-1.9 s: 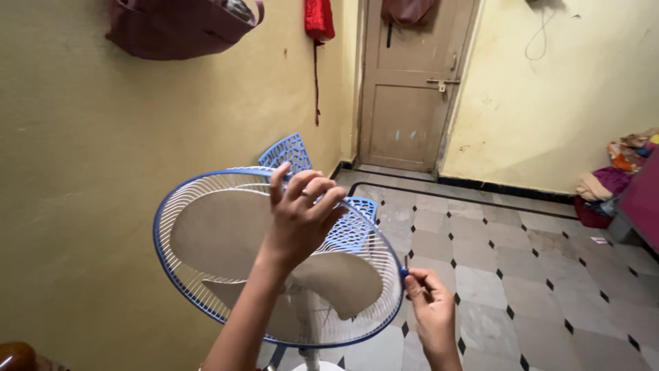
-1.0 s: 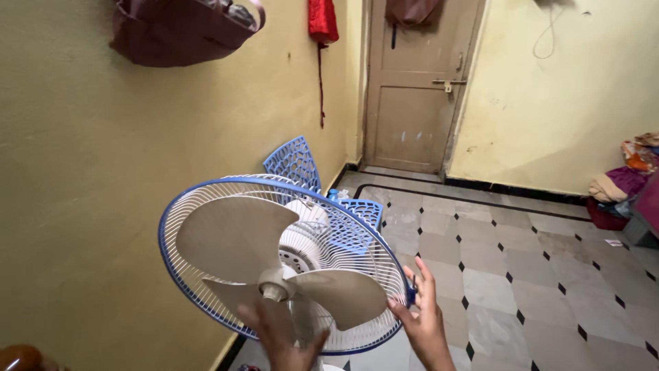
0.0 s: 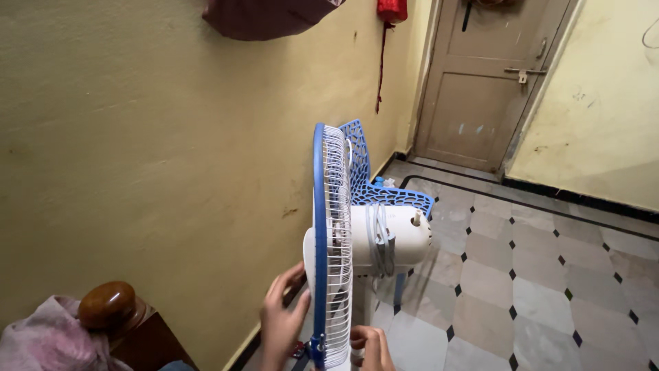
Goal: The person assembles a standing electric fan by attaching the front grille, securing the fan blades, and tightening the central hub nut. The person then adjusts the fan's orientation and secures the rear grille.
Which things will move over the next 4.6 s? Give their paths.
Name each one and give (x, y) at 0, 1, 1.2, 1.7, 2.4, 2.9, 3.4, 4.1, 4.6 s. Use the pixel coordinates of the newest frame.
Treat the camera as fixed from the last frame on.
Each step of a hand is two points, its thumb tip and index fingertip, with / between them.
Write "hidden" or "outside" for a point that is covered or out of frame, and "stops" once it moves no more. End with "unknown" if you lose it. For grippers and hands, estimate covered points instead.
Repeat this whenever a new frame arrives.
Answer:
white pedestal fan with blue rim: (348, 242) (345, 261) (348, 256) (346, 259) (348, 263) (344, 257) (348, 255) (345, 250) (346, 247)
left hand: (310, 293)/(301, 272) outside/(315, 346) outside/(315, 345) outside/(306, 338) (326, 370)/(319, 349) outside/(328, 353) outside/(325, 361) (337, 370)/(320, 353) (332, 353)/(318, 364)
right hand: (333, 348)/(353, 331) (324, 365)/(321, 354) (324, 362)/(329, 355) (323, 361)/(321, 354) (327, 369)/(345, 330) outside/(346, 331) outside/(347, 332) outside/(347, 329) outside/(348, 324)

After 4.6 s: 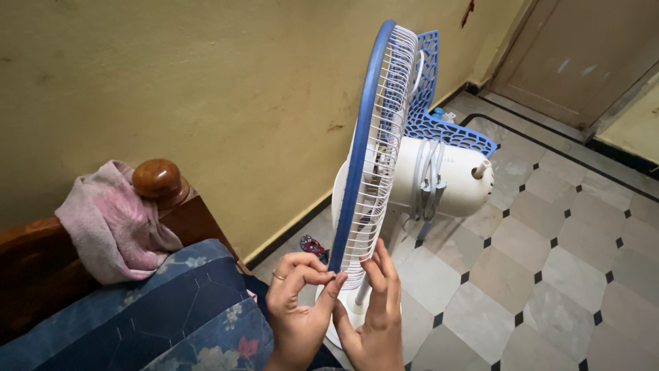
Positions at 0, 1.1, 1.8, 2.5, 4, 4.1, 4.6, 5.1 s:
left hand: (343, 275)/(327, 281) (345, 287)/(340, 279) (347, 281)/(327, 278) (348, 284)/(326, 278) (344, 298)/(342, 275) (344, 299)/(343, 276) (336, 292)/(333, 272) (343, 300)/(340, 284)
right hand: (335, 300)/(366, 254) (332, 292)/(370, 257) (335, 295)/(369, 258) (336, 294)/(369, 257) (351, 291)/(345, 277) (349, 289)/(347, 279) (341, 284)/(350, 277) (335, 280)/(348, 287)

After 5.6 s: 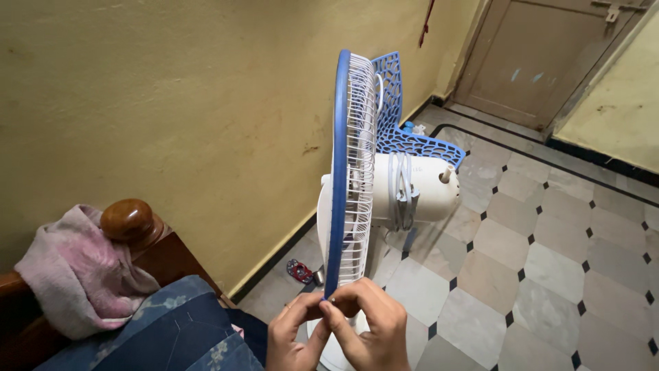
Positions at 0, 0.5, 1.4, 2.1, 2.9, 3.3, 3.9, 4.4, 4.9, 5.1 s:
left hand: (332, 316)/(328, 297) (331, 318)/(327, 299) (336, 322)/(330, 304) (342, 325)/(338, 305) (326, 310)/(315, 297) (325, 309)/(316, 297) (328, 317)/(325, 301) (342, 330)/(352, 312) (347, 328)/(343, 317) (351, 330)/(342, 320)
right hand: (325, 302)/(334, 300) (336, 313)/(325, 294) (329, 312)/(334, 306) (333, 305)/(359, 301) (331, 300)/(348, 270) (335, 293)/(342, 264) (339, 298)/(346, 271) (349, 309)/(364, 278) (349, 311)/(362, 281) (353, 313)/(365, 282)

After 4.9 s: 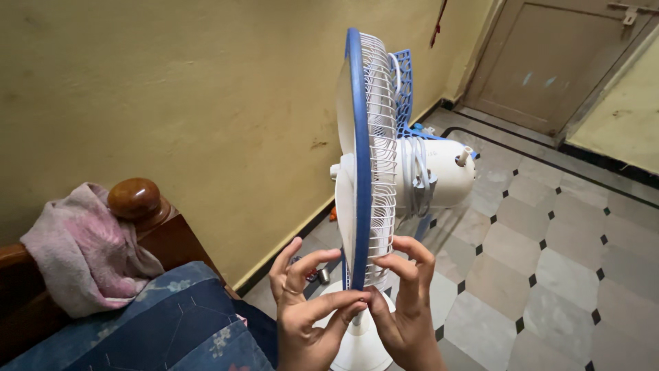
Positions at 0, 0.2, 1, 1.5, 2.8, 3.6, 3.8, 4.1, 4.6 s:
left hand: (365, 305)/(362, 293) (369, 308)/(361, 296) (367, 300)/(350, 303) (357, 307)/(358, 293) (349, 316)/(336, 277) (342, 310)/(315, 290) (347, 309)/(317, 285) (355, 319)/(327, 300) (358, 304)/(339, 304)

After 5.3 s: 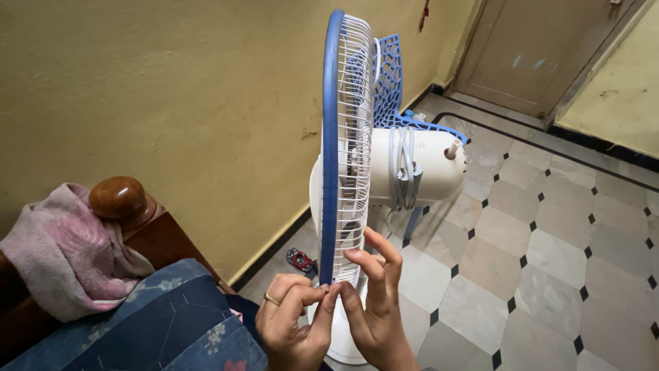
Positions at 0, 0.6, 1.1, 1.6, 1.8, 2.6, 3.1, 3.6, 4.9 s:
left hand: (338, 287)/(321, 296) (339, 298)/(323, 290) (344, 290)/(311, 274) (339, 290)/(316, 270) (339, 295)/(317, 261) (341, 290)/(329, 288) (342, 301)/(317, 278) (344, 294)/(336, 269) (339, 304)/(325, 266)
right hand: (343, 283)/(351, 252) (346, 283)/(354, 252) (343, 285)/(352, 252) (343, 286)/(353, 253) (343, 287)/(354, 253) (339, 287)/(352, 254) (346, 285)/(354, 253) (344, 287)/(355, 254) (344, 286)/(338, 281)

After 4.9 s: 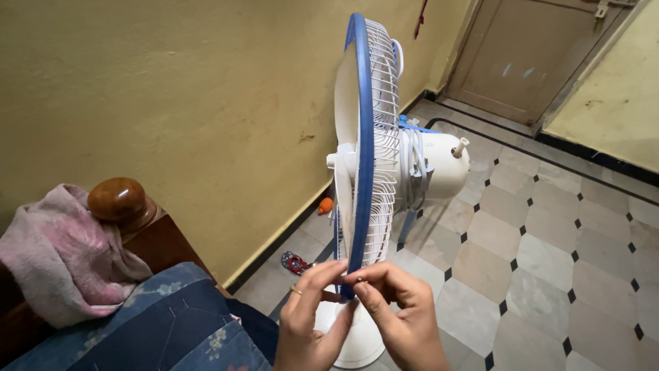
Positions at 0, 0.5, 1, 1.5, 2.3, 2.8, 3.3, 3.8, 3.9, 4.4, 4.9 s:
left hand: (355, 304)/(342, 266) (351, 299)/(338, 260) (354, 296)/(345, 253) (359, 302)/(354, 253) (355, 305)/(343, 254) (352, 304)/(341, 254) (349, 299)/(344, 276) (347, 297)/(347, 279) (349, 298)/(349, 280) (356, 300)/(350, 275) (349, 300)/(345, 268)
right hand: (360, 286)/(352, 281) (349, 290)/(353, 276) (352, 286)/(372, 256) (356, 287)/(374, 261) (358, 297)/(350, 286) (349, 293)/(356, 291) (356, 284)/(363, 278) (357, 283)/(372, 290) (358, 282)/(373, 289) (381, 284)/(376, 268) (368, 289)/(376, 247)

